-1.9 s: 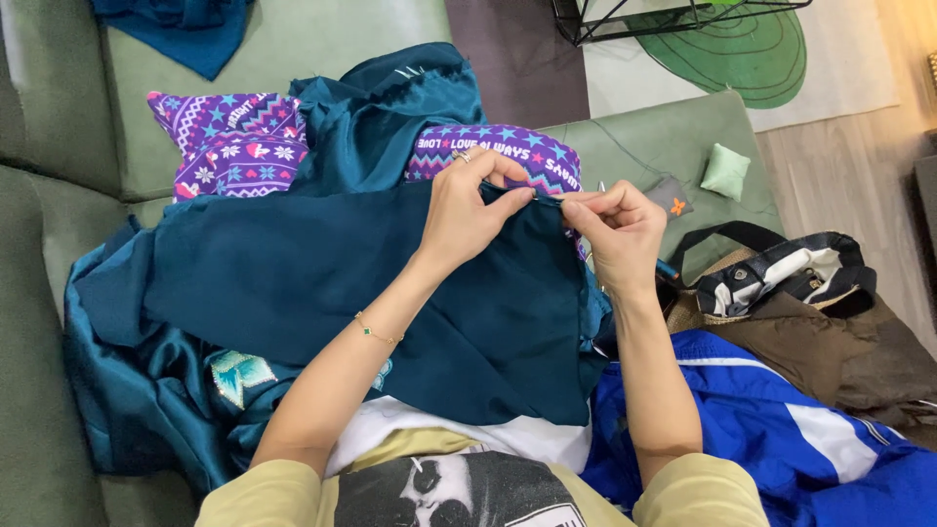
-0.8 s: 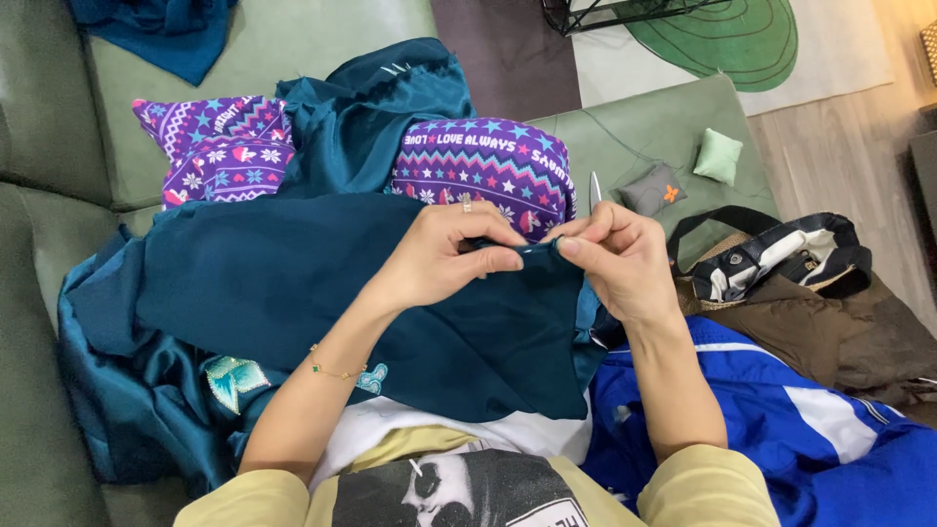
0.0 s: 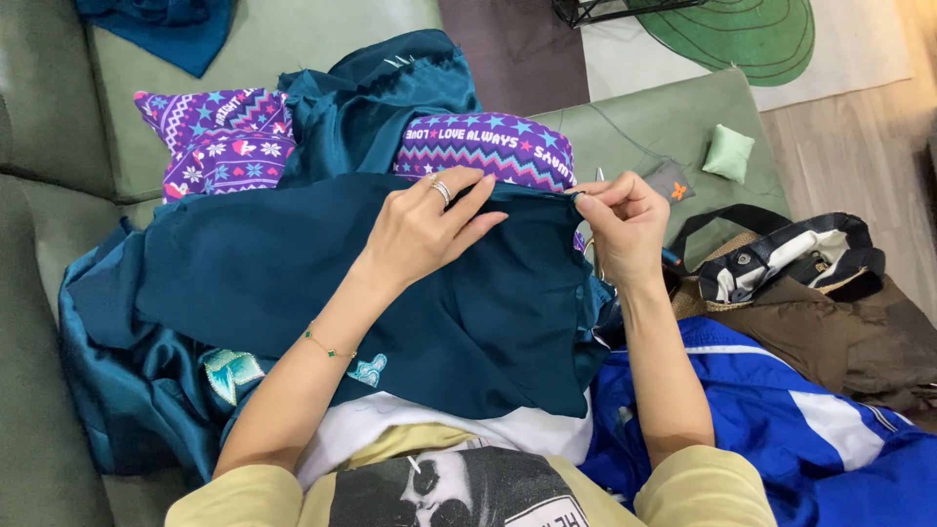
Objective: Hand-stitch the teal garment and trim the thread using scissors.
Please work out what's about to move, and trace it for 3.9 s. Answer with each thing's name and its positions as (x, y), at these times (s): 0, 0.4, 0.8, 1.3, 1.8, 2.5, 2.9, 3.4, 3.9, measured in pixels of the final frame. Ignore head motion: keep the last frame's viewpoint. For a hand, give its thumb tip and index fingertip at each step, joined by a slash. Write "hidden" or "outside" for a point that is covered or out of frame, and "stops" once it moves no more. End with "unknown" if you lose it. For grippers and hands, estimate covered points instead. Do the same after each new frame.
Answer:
left hand: (496, 205)/(496, 183) (481, 186)/(494, 180) (485, 184)/(502, 181) (512, 177)/(501, 177) (520, 211)/(518, 210) (520, 254)/(513, 251) (525, 259)/(512, 256) (503, 211)/(505, 183) (484, 188)/(500, 178)
right hand: (575, 196)/(598, 206) (579, 193)/(600, 204) (580, 191)/(599, 202) (576, 193)/(595, 201) (570, 202)/(588, 215) (564, 239)/(590, 249) (559, 250)/(581, 259) (571, 196)/(592, 210) (582, 188)/(603, 202)

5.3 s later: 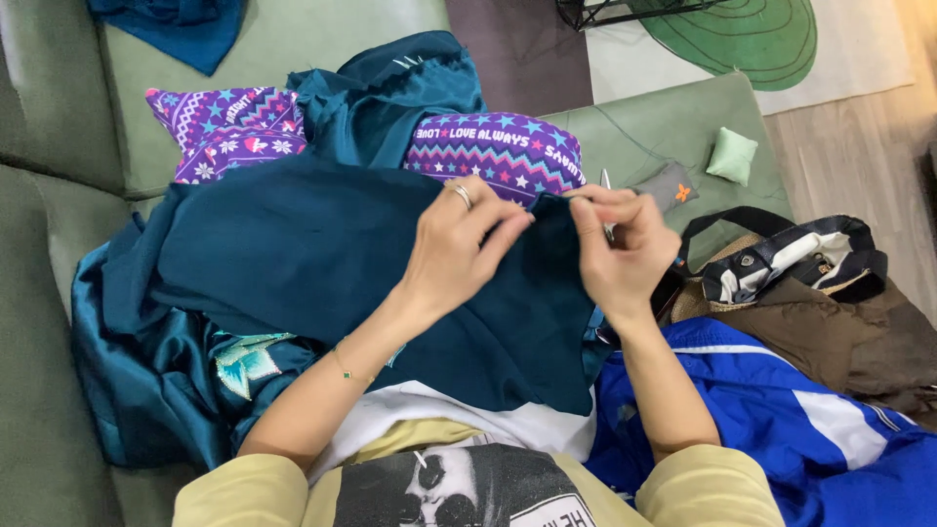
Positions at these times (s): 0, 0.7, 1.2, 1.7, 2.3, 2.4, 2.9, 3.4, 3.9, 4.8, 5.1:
teal satin garment: (351, 271) (359, 274) (363, 274) (355, 268) (354, 259) (354, 260) (355, 252) (360, 258) (363, 262) (370, 270) (379, 269)
left hand: (526, 213)/(520, 216) (514, 243)/(509, 248) (518, 259)/(505, 260) (511, 218)/(515, 189) (503, 188)/(518, 176) (500, 187)/(519, 177) (509, 178)/(525, 176) (541, 178)/(533, 166) (535, 224)/(535, 222) (534, 257)/(526, 255) (520, 255)/(523, 255)
right hand: (569, 198)/(586, 218) (566, 234)/(588, 245) (561, 246)/(579, 255) (595, 196)/(607, 211) (599, 184)/(610, 197) (599, 184)/(612, 198) (598, 186)/(608, 200) (576, 195)/(595, 206) (576, 209)/(598, 229) (566, 237)/(589, 253) (570, 235)/(584, 247)

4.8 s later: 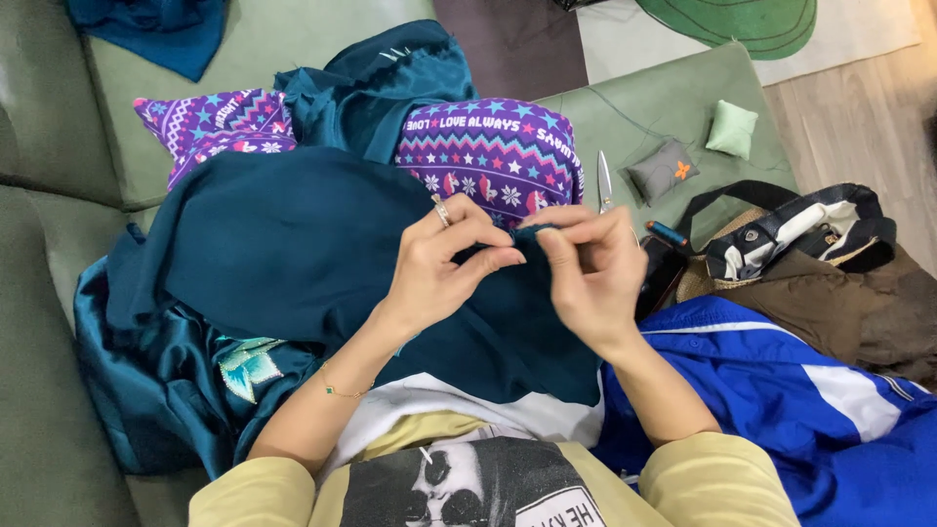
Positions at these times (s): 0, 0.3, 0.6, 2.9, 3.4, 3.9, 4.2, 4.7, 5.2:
teal satin garment: (351, 271) (359, 270) (359, 269) (333, 281) (332, 279) (332, 279) (331, 281) (354, 279) (339, 276)
left hand: (517, 248)/(508, 246) (502, 247)/(506, 247) (502, 246)/(513, 248) (449, 247)/(455, 235) (450, 246)/(459, 239) (444, 241)/(448, 232) (473, 262)/(474, 256) (501, 245)/(520, 233) (444, 202)/(473, 191)
right hand: (549, 226)/(573, 241) (553, 223)/(568, 235) (539, 221)/(549, 228) unknown

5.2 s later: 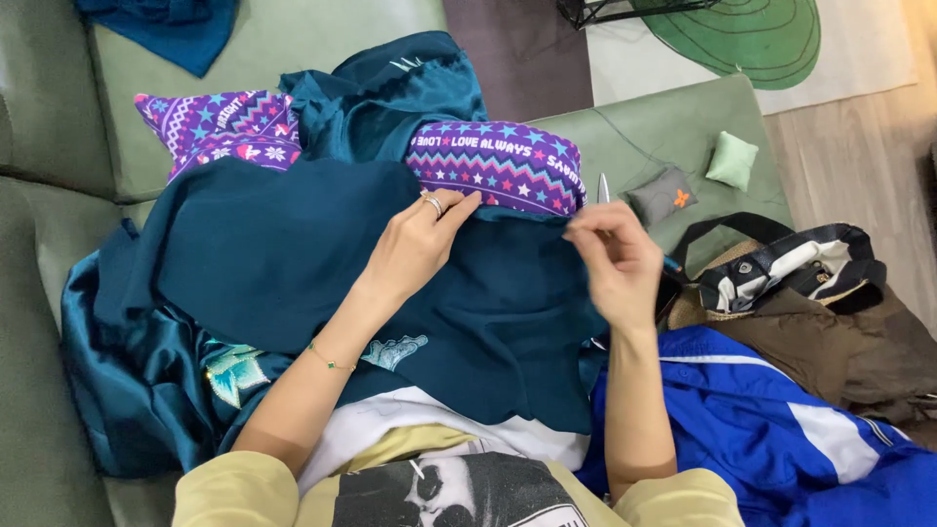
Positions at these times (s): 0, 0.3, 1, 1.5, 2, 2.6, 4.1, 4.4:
teal satin garment: (340, 275) (334, 271) (321, 270) (330, 272) (331, 271) (336, 270) (346, 285) (348, 271)
sewing needle with thread: hidden hidden (517, 221) (520, 219) (509, 210) hidden (537, 265) hidden
left hand: (451, 207)/(481, 198) (451, 207)/(468, 194) (433, 194)/(460, 195) (470, 203)/(478, 204) (469, 199)/(467, 196) (479, 197)/(478, 196) (527, 271)/(525, 256) (515, 221)/(518, 196)
right hand: (576, 221)/(575, 222) (550, 209)/(538, 205) (521, 223)/(543, 228) (545, 215)/(538, 213) (547, 208)/(528, 212) (520, 201)/(504, 207) (562, 261)/(587, 273) (596, 218)/(611, 234)

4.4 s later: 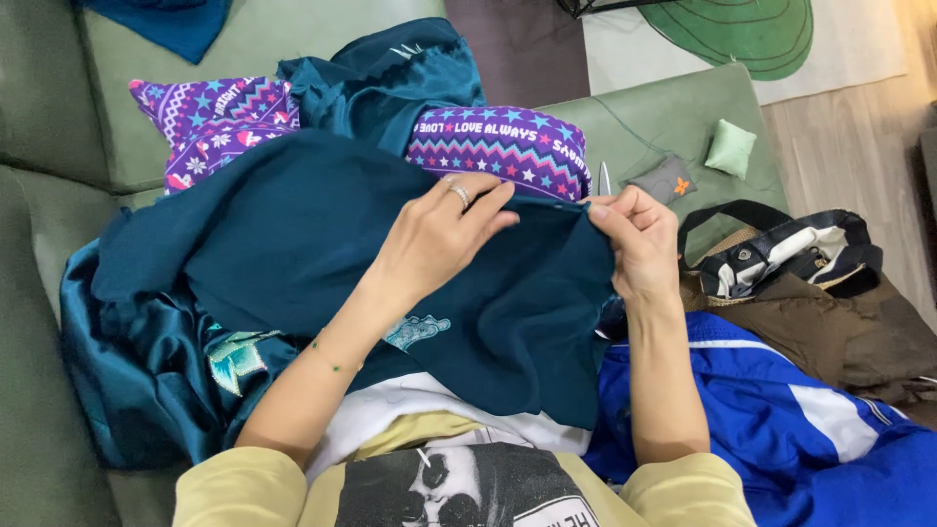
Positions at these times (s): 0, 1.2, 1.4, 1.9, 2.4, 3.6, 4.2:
sewing needle with thread: hidden hidden (561, 206) (560, 228) (560, 255) (545, 238) hidden
left hand: (511, 211)/(514, 186) (513, 181)/(521, 180) (533, 176)/(523, 171) (547, 239)/(544, 243) (512, 247)/(515, 255) (524, 248)/(526, 217) (516, 183)/(520, 167)
right hand: (591, 209)/(607, 224) (597, 206)/(612, 222) (589, 211)/(606, 224) (572, 218)/(581, 242) (582, 247)/(604, 261) (578, 231)/(599, 244) (598, 196)/(613, 213)

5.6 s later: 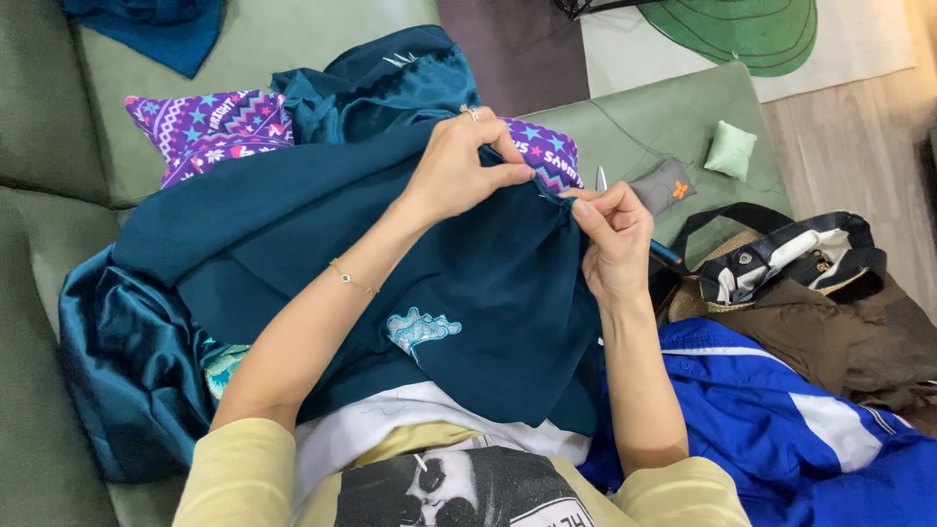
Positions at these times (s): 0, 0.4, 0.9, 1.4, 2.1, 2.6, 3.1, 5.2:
teal satin garment: (340, 249) (343, 267) (339, 284) (337, 286) (342, 285) (341, 286) (347, 285) (338, 278)
left hand: (530, 176)/(520, 162) (514, 207)/(512, 203) (496, 255)/(501, 255) (500, 257)/(505, 255) (498, 270)/(494, 268) (498, 271)/(498, 274) (495, 260)/(501, 269) (477, 254)/(487, 243)
right hand: (572, 201)/(590, 215) (575, 207)/(590, 226) (557, 241)/(578, 264) (549, 255)/(568, 271) (549, 262)/(563, 281) (554, 258)/(567, 276) (532, 253)/(527, 257) (905, 522)/outside

